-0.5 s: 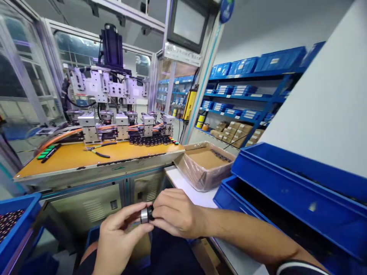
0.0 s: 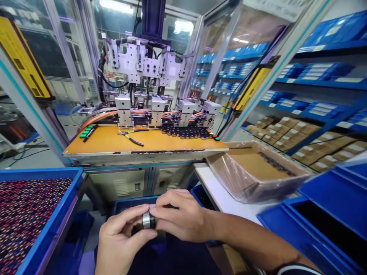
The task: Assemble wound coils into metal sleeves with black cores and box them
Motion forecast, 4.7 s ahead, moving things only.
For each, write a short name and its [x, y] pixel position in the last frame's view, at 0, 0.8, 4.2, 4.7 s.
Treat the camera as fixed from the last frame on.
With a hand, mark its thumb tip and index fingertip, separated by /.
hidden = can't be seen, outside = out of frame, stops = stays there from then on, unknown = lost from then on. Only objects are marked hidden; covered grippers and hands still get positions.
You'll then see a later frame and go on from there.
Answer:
silver metal sleeve: [146, 221] outside hidden hidden
black plastic core insert: [153, 221] outside hidden hidden
left hand: [158, 228]/[149, 208] outside/[134, 269] [139, 128]/[134, 139] [122, 135]/[120, 147]
right hand: [154, 223]/[153, 213] outside [131, 143]/[132, 131] [131, 141]/[131, 130]

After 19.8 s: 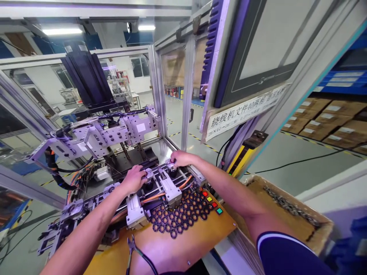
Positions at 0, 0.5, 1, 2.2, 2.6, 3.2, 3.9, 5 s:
copper wound coil: [146, 173] [144, 173] outside hidden hidden outside stops
copper wound coil: [171, 163] [163, 205] outside hidden hidden hidden hidden hidden
black core in metal sleeve: hidden hidden hidden hidden hidden [161, 250] outside [70, 211]
left hand: [147, 180]/[147, 174] [146, 179]/[145, 177] outside unknown
right hand: [169, 164]/[171, 162] [169, 203]/[170, 205] outside [175, 267]/[174, 263] [190, 250]/[185, 246] [164, 255]/[161, 258] outside [74, 210]/[77, 212]

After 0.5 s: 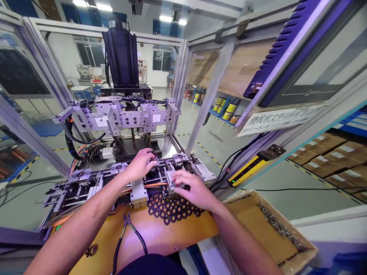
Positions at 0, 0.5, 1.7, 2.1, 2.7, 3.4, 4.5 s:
copper wound coil: [153, 158] [100, 247] hidden hidden [92, 248] stops
copper wound coil: [162, 192] [135, 257] hidden hidden hidden hidden hidden
black core in metal sleeve: hidden hidden hidden hidden [159, 226] [98, 263] [80, 174]
left hand: [156, 163]/[155, 162] [96, 259]/[90, 259] unknown
right hand: [174, 189]/[175, 190] [129, 264]/[128, 268] [166, 245]/[164, 241] [182, 235]/[177, 230] [159, 231]/[156, 233] [104, 266]/[101, 269] [83, 174]/[85, 178]

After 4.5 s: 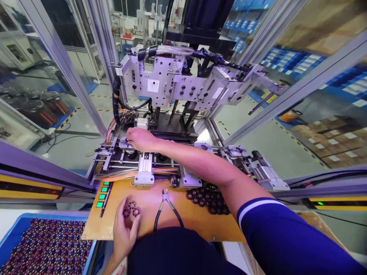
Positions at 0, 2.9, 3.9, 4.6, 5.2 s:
black core in metal sleeve: hidden hidden [195, 224] [168, 141] [167, 142]
right hand: [129, 140]/[130, 144] [200, 206]/[198, 204] [193, 231]/[190, 230] [168, 143]/[165, 146] [171, 144]/[168, 147]

